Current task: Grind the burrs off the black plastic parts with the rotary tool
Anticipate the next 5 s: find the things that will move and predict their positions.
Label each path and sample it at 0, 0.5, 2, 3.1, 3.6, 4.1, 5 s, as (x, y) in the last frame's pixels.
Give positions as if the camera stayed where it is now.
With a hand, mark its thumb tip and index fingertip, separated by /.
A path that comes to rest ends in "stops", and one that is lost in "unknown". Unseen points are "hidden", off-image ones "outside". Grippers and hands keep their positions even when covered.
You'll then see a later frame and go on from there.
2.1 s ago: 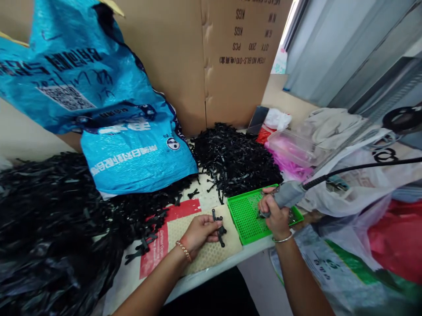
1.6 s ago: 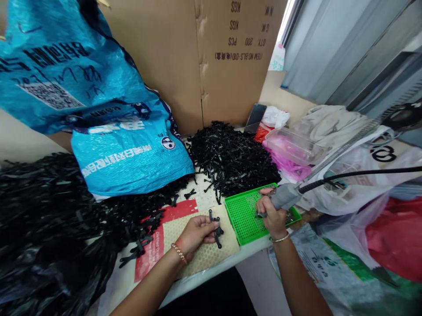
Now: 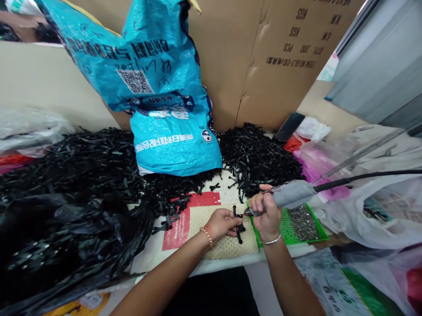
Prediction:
grey corded rotary tool: (285, 197) (283, 197) (269, 196) (317, 214) hidden hidden (287, 211)
right hand: (267, 193)/(263, 189) (264, 195)/(260, 190) (251, 199)/(248, 194) (295, 206)/(294, 204) unknown

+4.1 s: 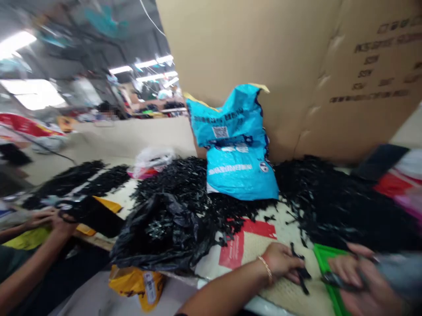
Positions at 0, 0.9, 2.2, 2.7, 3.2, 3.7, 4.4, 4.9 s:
grey corded rotary tool: hidden (380, 273) hidden outside outside outside (401, 268) (374, 259)
left hand: (310, 261)/(298, 261) (308, 262)/(297, 261) (309, 262)/(295, 263) (312, 266)/(301, 264) (305, 272)/(301, 263) (308, 273)/(302, 262) stops

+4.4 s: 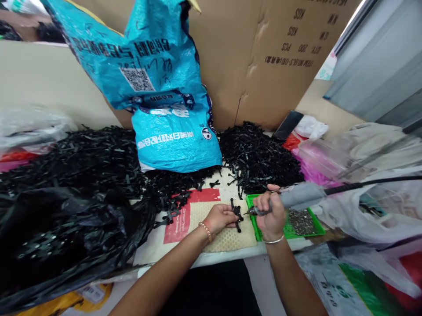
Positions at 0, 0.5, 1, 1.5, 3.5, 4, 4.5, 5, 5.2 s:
grey corded rotary tool: (293, 197) (279, 195) (277, 197) (273, 199) (305, 209) stops
slim black plastic link: hidden hidden hidden hidden hidden hidden (122, 201) (179, 225) (176, 231)
curved black plastic link: hidden hidden hidden hidden hidden hidden hidden (222, 223) (210, 235)
left hand: (244, 219)/(240, 212) (243, 219)/(240, 212) (242, 218)/(240, 212) (241, 220)/(239, 213) (123, 182)/(126, 180) (123, 178)/(126, 181) (125, 200)/(133, 196) (180, 225)/(179, 225) (185, 231)/(178, 225)
right hand: (276, 194)/(272, 189) (260, 192)/(258, 189) (259, 194)/(257, 189) (254, 196)/(254, 192) unknown

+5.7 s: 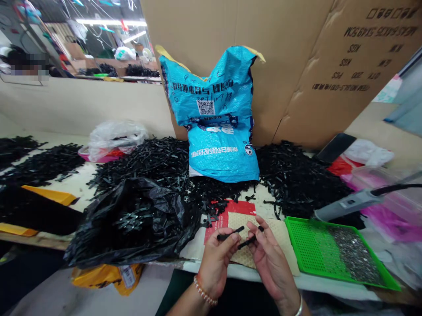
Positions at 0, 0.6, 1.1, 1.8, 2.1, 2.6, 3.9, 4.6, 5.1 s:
slim black plastic link: (230, 233) (236, 231) (240, 235) (243, 235) (242, 235) (237, 230) (240, 233) (243, 233) (234, 236)
curved black plastic link: (250, 240) (257, 240) (252, 240) (258, 239) (253, 239) (244, 236) (243, 236) (247, 240) (239, 245)
left hand: (237, 234)/(230, 232) (237, 232)/(235, 228) (246, 239)/(243, 232) (248, 240)/(248, 234) (247, 241)/(247, 232) (239, 231)/(241, 230) (242, 239)/(239, 234) (246, 229)/(242, 240) unknown
right hand: (259, 232)/(258, 219) (255, 237)/(252, 220) (249, 241)/(243, 234) (254, 240)/(257, 244) (246, 238)/(246, 238) (247, 238)/(245, 233) (251, 243)/(245, 238) (254, 201)/(248, 196) unknown

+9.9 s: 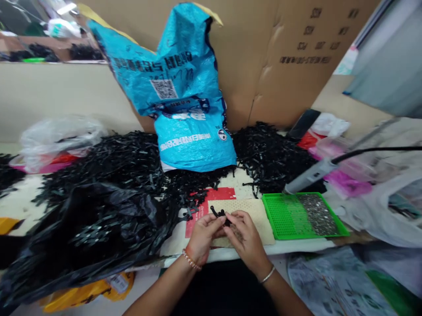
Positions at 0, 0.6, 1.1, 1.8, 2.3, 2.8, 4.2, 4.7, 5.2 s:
grey corded rotary tool: (311, 176) (311, 167) (319, 179) (316, 179) (315, 180) (314, 180) (297, 187) (296, 190) (295, 192)
left hand: (227, 218)/(222, 222) (261, 212)/(252, 214) stops
right hand: (233, 229)/(230, 214) (289, 171)/(291, 165) (300, 176)/(297, 175) (298, 176)/(295, 175) (296, 177)/(295, 176) (296, 177)/(295, 176) (278, 186)/(273, 185) (277, 188)/(273, 186) (274, 191)/(271, 189)

